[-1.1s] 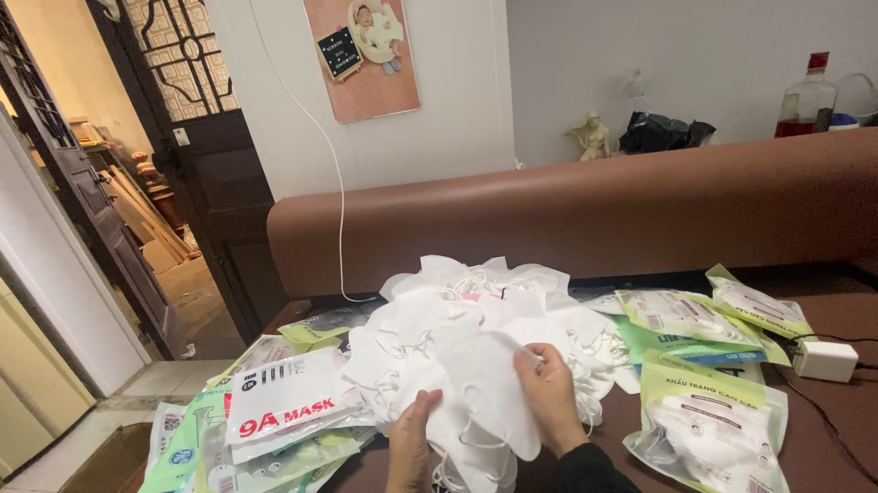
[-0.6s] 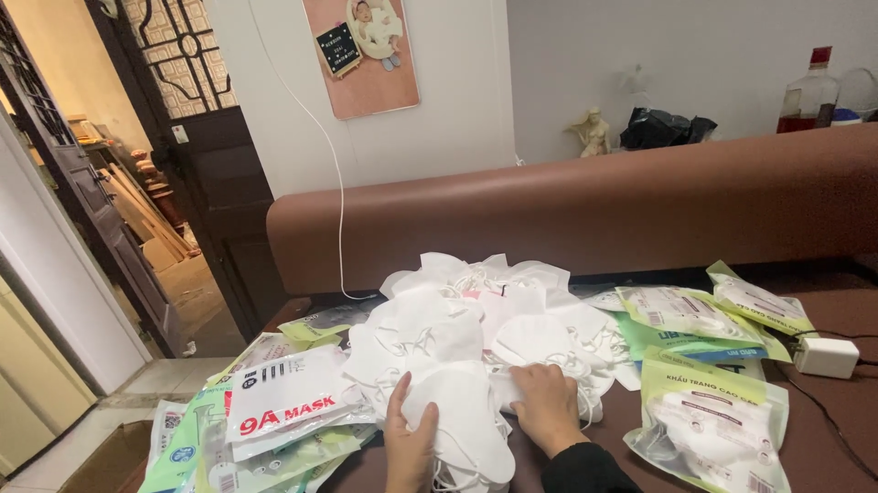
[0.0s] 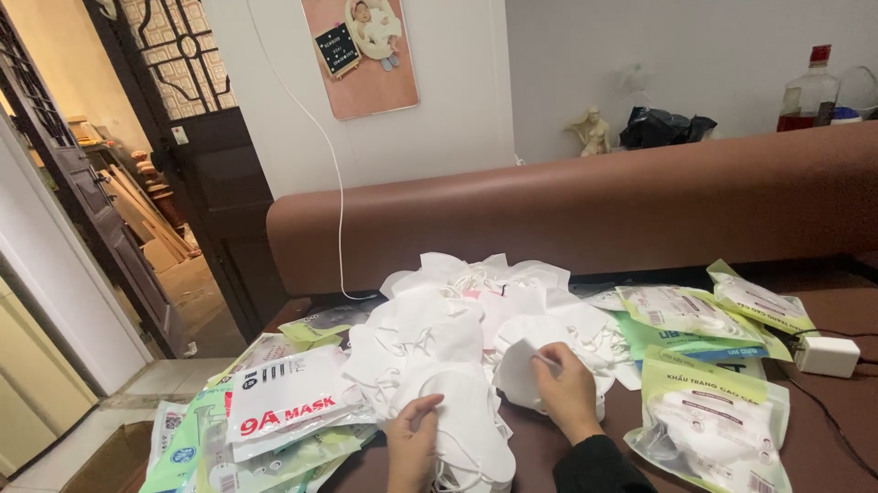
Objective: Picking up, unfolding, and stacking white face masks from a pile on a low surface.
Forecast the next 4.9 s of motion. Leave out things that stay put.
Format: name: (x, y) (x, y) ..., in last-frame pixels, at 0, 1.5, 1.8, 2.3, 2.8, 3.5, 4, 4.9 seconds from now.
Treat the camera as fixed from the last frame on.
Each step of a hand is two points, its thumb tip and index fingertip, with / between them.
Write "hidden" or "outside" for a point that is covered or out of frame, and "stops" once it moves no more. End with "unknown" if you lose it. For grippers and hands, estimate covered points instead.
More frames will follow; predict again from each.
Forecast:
stack of white face masks: (456, 422) (444, 405) (448, 436) (444, 428) (450, 418) (442, 405) (433, 398) (435, 414)
white face mask: (520, 374) (514, 365) (467, 398) (476, 395) (459, 398) (448, 389) hidden hidden
white face mask: hidden hidden hidden hidden hidden (505, 396) (519, 366) (449, 404)
left hand: (434, 416)/(440, 402) (429, 414)/(436, 401) (420, 398)/(438, 407) (420, 399)/(440, 406) (439, 405)/(440, 403) (429, 400)/(433, 396) (411, 402)/(412, 394) (432, 420)/(423, 395)
right hand: (539, 364)/(542, 358) (543, 351)/(534, 340) (497, 380)/(485, 369) (514, 365)/(510, 357) (512, 408)/(514, 396) (518, 427)/(510, 389) (529, 363)/(527, 333) (536, 402)/(540, 393)

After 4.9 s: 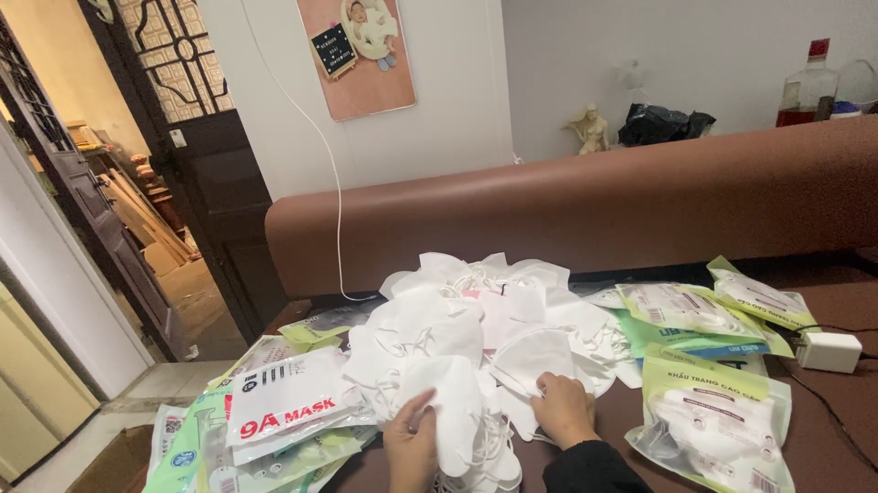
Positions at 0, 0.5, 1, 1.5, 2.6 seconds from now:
stack of white face masks: (436, 414) (443, 424) (450, 418) (438, 410) (419, 400)
white face mask: (532, 362) (461, 392) (463, 391) (475, 388) (456, 376)
left hand: (433, 420)/(424, 395) (417, 396)/(437, 398) (432, 406)/(446, 402) (429, 412)/(402, 371) (390, 393)/(399, 385)
right hand: (537, 400)/(541, 391) (494, 372)/(491, 373) (488, 387)/(501, 369) (509, 366)/(503, 366) (476, 385)/(475, 389)

